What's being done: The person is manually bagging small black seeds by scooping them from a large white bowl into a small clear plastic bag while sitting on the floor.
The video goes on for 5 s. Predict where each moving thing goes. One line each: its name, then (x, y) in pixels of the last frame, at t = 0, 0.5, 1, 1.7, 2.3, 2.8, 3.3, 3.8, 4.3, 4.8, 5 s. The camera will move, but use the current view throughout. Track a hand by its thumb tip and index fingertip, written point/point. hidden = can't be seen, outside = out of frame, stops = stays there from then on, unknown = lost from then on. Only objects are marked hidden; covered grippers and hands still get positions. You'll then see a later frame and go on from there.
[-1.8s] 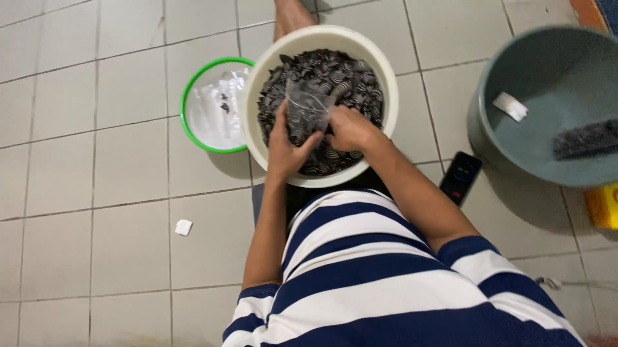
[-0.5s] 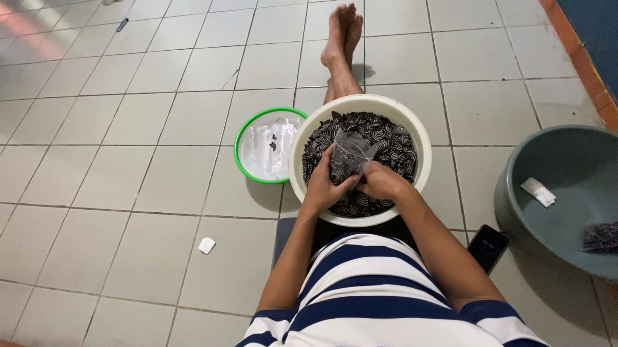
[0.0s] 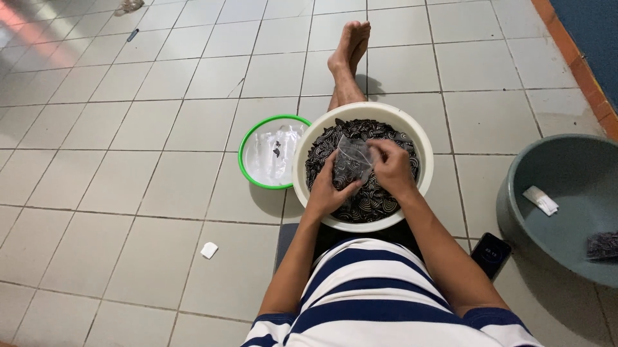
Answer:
right hand: (373, 151)/(366, 146) (374, 151)/(361, 134) (369, 193)/(368, 186) (370, 174)/(366, 168) (376, 147)/(375, 145) (379, 170)/(371, 163) (365, 192)/(367, 186) (377, 159)/(368, 155) (382, 149)/(368, 142) (379, 179)/(373, 165) (372, 184)/(374, 175)

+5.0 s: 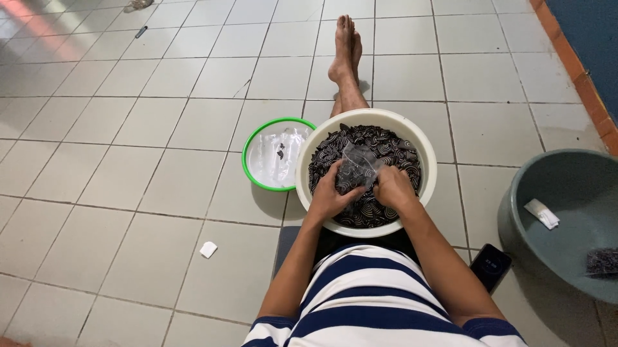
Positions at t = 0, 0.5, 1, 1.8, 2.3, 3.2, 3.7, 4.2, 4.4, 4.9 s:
right hand: (375, 189)/(376, 180) (372, 195)/(376, 189) (372, 187)/(374, 184) (387, 149)/(383, 147) (388, 160)/(380, 149) (365, 197)/(373, 192) (365, 195)/(370, 189) (382, 150)/(380, 145) (377, 161)/(376, 152) (367, 195)/(371, 190)

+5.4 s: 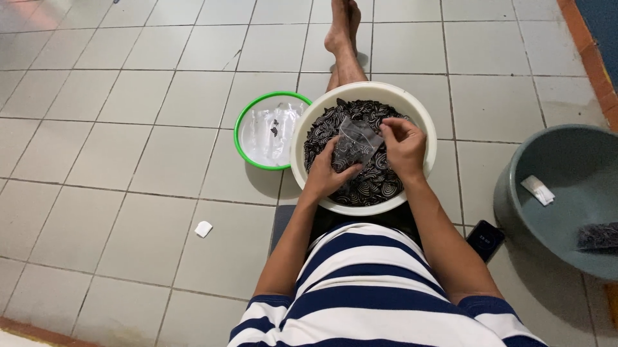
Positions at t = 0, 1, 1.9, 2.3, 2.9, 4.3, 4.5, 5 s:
clear plastic bag of black snacks: (355, 144) (349, 146) (343, 154) (343, 154) (350, 143) (340, 143) (339, 145) (345, 154)
left hand: (363, 168)/(344, 136) (369, 181)/(353, 155) (390, 322)/(385, 331) (397, 329)/(387, 336) (346, 182)/(340, 143) (344, 169)/(341, 157) (343, 165)/(342, 158) (352, 176)/(349, 158)
right hand: (384, 127)/(383, 123) (362, 142)/(359, 137) (362, 149)/(361, 137) (362, 148)/(361, 135) (375, 134)/(377, 136) (348, 155)/(349, 137) (353, 150)/(355, 127) (365, 146)/(369, 135)

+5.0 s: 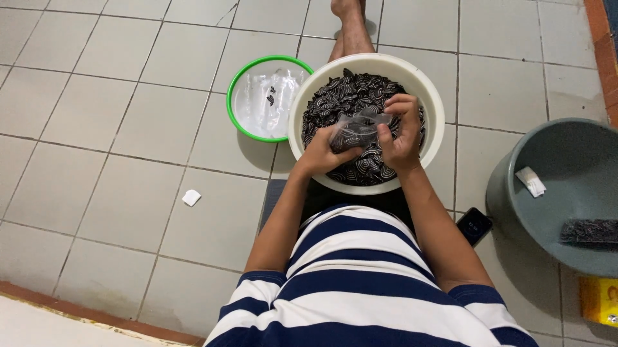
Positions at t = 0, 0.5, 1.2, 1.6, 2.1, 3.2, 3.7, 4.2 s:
clear plastic bag of black snacks: (355, 131) (349, 128) (347, 132) (344, 131) (344, 130) (350, 119) stops
left hand: (360, 155)/(358, 136) (356, 150)/(354, 134) (351, 144)/(352, 125) (353, 144)/(348, 119) (345, 127)/(322, 97) (369, 150)/(331, 93) stops
right hand: (379, 124)/(384, 112) (372, 129)/(381, 106) (367, 131)/(376, 104) (365, 132)/(368, 106) (354, 141)/(358, 144) (371, 154)/(368, 150) (370, 150)/(369, 147) (366, 153)/(364, 149)

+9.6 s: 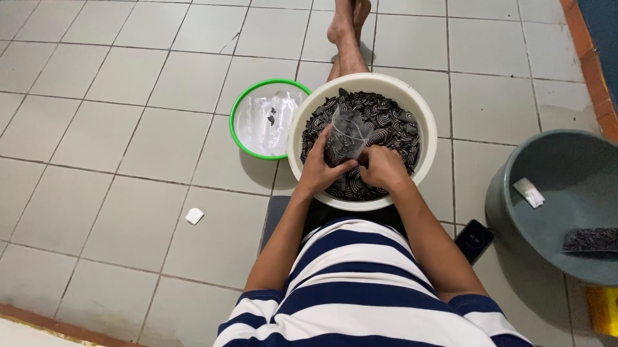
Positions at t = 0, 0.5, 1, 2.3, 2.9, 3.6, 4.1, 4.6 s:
right hand: (363, 171)/(363, 164) (362, 160)/(360, 157) (380, 127)/(375, 113) (356, 175)/(359, 173) (370, 136)/(368, 135) (384, 129)/(376, 127) (369, 141)/(358, 115) (359, 176)/(357, 171)

